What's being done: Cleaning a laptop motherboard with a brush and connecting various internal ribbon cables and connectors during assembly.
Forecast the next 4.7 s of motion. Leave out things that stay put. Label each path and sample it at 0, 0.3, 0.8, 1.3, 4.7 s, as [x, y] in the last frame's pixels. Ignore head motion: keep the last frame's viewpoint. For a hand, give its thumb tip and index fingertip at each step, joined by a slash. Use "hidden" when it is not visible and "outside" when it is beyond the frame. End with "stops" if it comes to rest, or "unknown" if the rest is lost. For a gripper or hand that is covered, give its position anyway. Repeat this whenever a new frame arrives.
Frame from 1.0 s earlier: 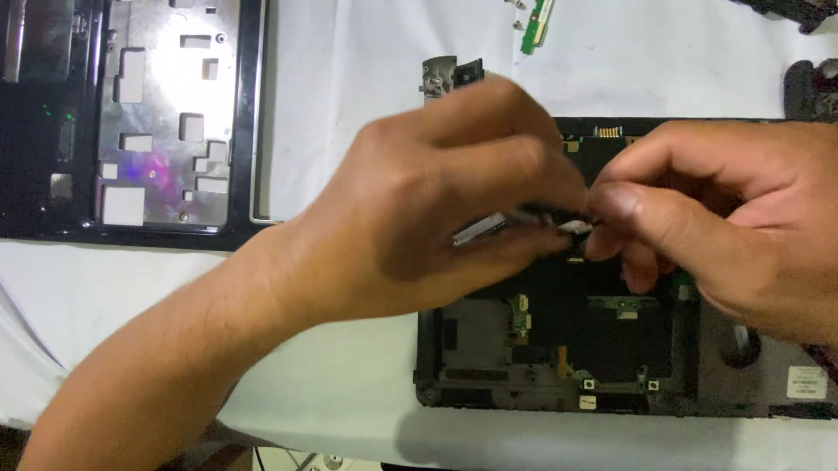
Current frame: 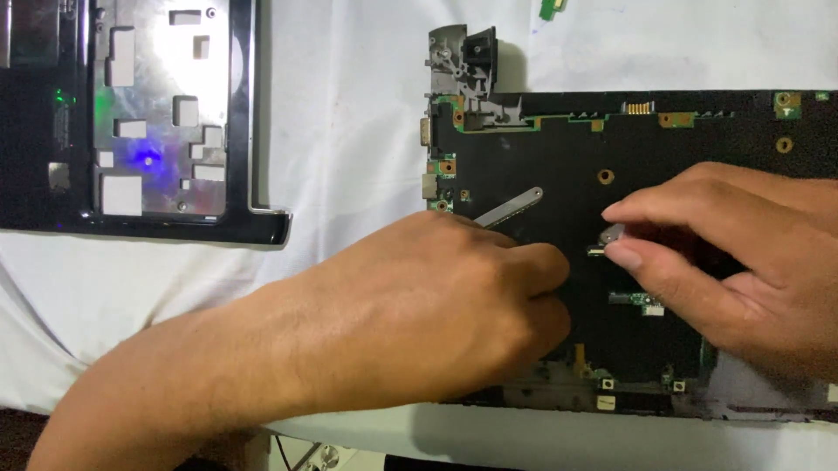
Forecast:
left hand: [513, 318]/[500, 325] [541, 321]/[516, 323] [557, 315]/[510, 329] [554, 319]/[508, 338] [547, 300]/[531, 282]
right hand: [622, 244]/[608, 208] [622, 246]/[608, 202] [619, 245]/[610, 208] [620, 249]/[606, 208] [606, 306]/[596, 303]

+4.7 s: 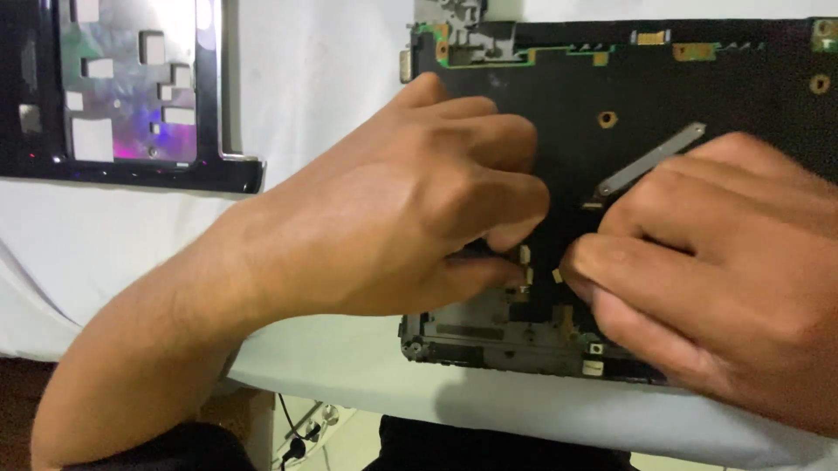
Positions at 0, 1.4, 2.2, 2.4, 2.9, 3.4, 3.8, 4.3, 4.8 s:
small black cable with white connector: [559, 275] [544, 283] stops
left hand: [511, 264]/[487, 243] [509, 255]/[499, 229] [505, 238]/[494, 241] [505, 222]/[487, 240] [504, 193]/[497, 224] [515, 226]/[497, 230] [514, 247]/[502, 234] [515, 256]/[505, 246] [516, 261]/[509, 235]
right hand: [573, 272]/[565, 269] [567, 298]/[556, 281] [561, 305]/[563, 296] [555, 297]/[550, 286] [569, 299]/[555, 280] [554, 298]/[545, 285] [566, 297]/[546, 279] [557, 298]/[564, 243] [559, 292]/[575, 237]

